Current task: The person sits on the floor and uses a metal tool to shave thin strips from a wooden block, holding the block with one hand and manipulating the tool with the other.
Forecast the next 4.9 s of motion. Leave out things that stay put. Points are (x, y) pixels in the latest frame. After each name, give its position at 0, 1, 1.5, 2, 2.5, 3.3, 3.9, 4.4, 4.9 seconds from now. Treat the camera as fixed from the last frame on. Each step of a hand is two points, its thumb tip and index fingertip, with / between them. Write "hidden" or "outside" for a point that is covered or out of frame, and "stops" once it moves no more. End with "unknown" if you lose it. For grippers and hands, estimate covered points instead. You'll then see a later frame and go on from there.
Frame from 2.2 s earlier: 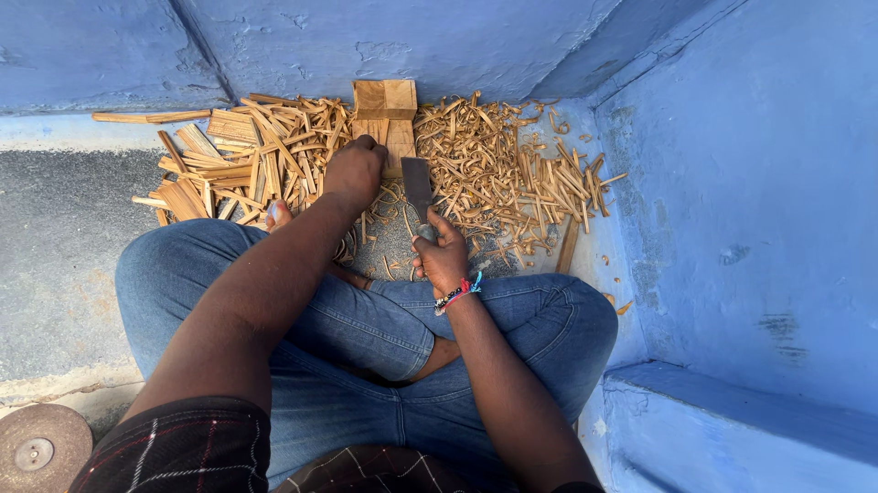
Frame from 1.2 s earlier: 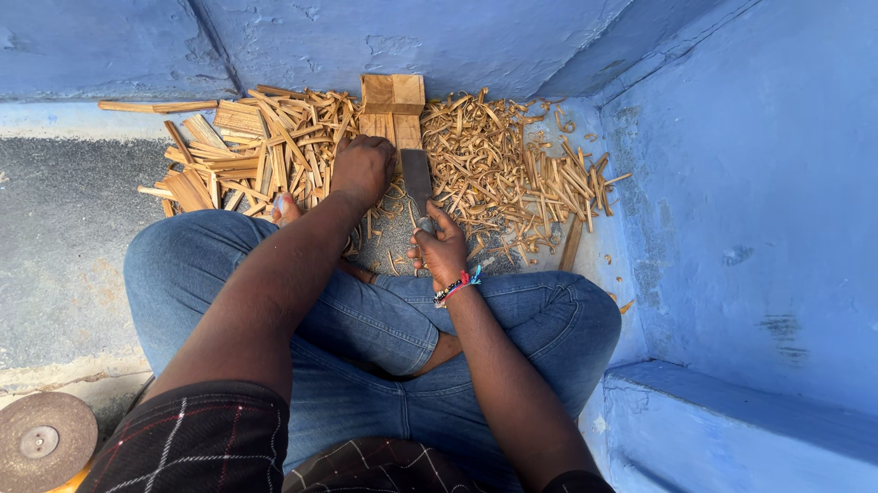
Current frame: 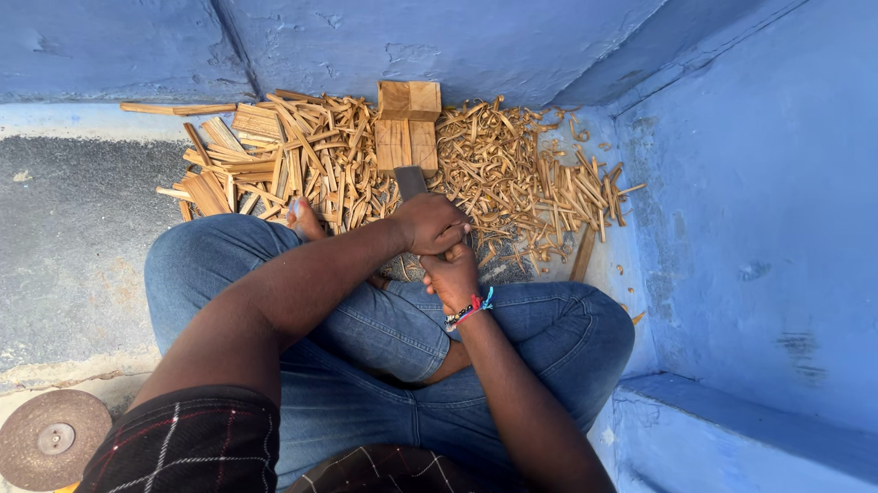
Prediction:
wide metal chisel: (418, 200) (411, 149) (417, 187) (432, 189) (417, 178) (460, 147) (465, 161) (449, 167) (442, 166)
thin wooden stick: (406, 142) (406, 142) (406, 142) (406, 142) (406, 142) hidden hidden (433, 104) (413, 140)
left hand: (464, 229)/(453, 231) (456, 179)/(444, 181) (444, 115)/(432, 130) (469, 218)/(461, 221) (457, 207)/(451, 211) (363, 52)/(373, 62) (402, 158)/(396, 145) (415, 121)/(423, 113) (393, 128)/(395, 125)
right hand: (422, 256)/(422, 253) (411, 201)/(416, 192) (404, 197)/(413, 174) (427, 250)/(431, 241) (422, 239)/(425, 238) (445, 178)/(468, 150) (451, 183)/(465, 168) (437, 185)/(450, 170) (432, 185)/(445, 172)

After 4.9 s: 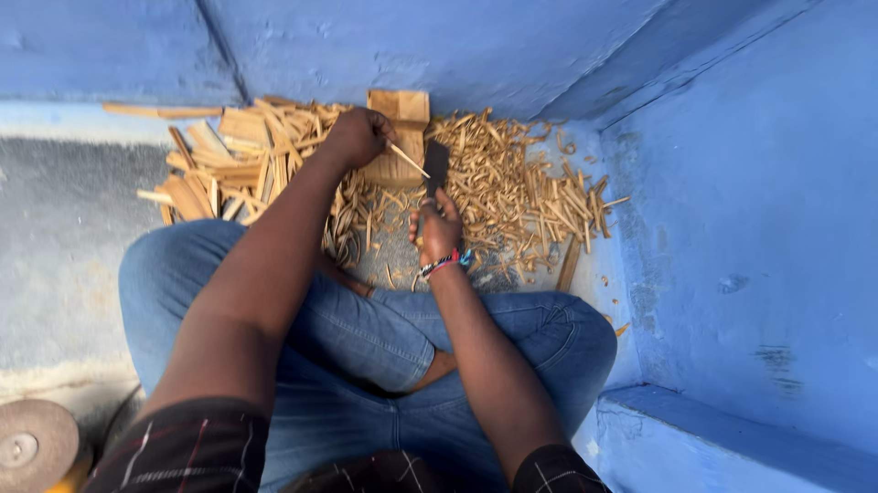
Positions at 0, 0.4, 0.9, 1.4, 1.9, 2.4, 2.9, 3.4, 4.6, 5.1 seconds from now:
wide metal chisel: (435, 185) (433, 179) (443, 189) (434, 199) (429, 203) (416, 213) (409, 206) (405, 191) (448, 173) (447, 191)
left hand: (388, 148)/(390, 145) (382, 145)/(389, 145) (400, 178)/(407, 163) (399, 185)/(402, 154) (398, 169)/(405, 147) (392, 161)/(403, 148) (392, 158)/(403, 150) (389, 178)/(396, 156) (382, 142)/(394, 119) (397, 150)/(396, 145)
right hand: (424, 203)/(437, 191) (423, 201)/(438, 189) (431, 210)/(446, 195) (428, 227)/(440, 208) (424, 231)/(436, 212) (412, 247)/(424, 222) (403, 234)/(413, 213) (402, 213)/(410, 194) (439, 201)/(450, 188) (441, 219)/(450, 203)

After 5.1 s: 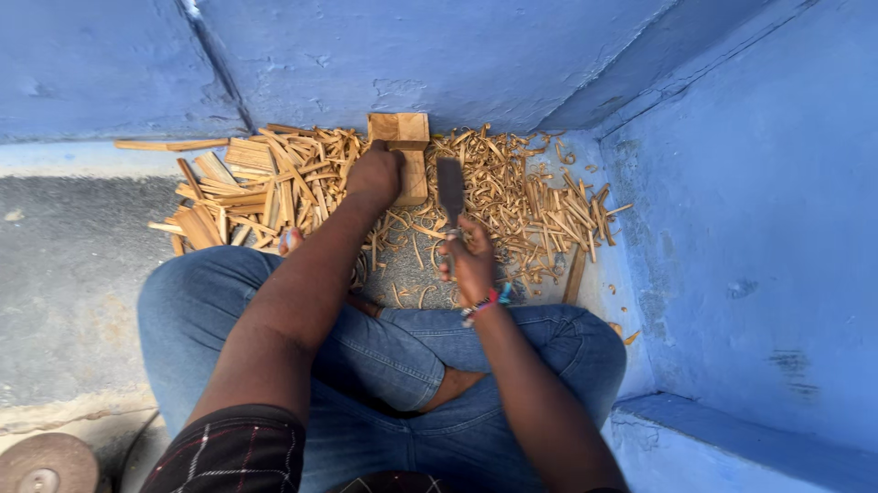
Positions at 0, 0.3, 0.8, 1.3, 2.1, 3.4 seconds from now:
wide metal chisel: (451, 205) (443, 202) (430, 211) (426, 218) (408, 194) (404, 207)
thin wooden stick: hidden hidden (463, 160) (461, 174) (490, 223) hidden
left hand: (399, 167)/(398, 162) (406, 159)/(410, 140) (464, 155)/(465, 127) (457, 150)/(455, 166) (495, 201)/(479, 209) (254, 177)/(256, 160)
right hand: (447, 234)/(455, 216) (438, 227)/(446, 210) (426, 237)/(435, 214) (418, 239)/(427, 217) (408, 237)/(417, 227) (399, 248)/(412, 219)

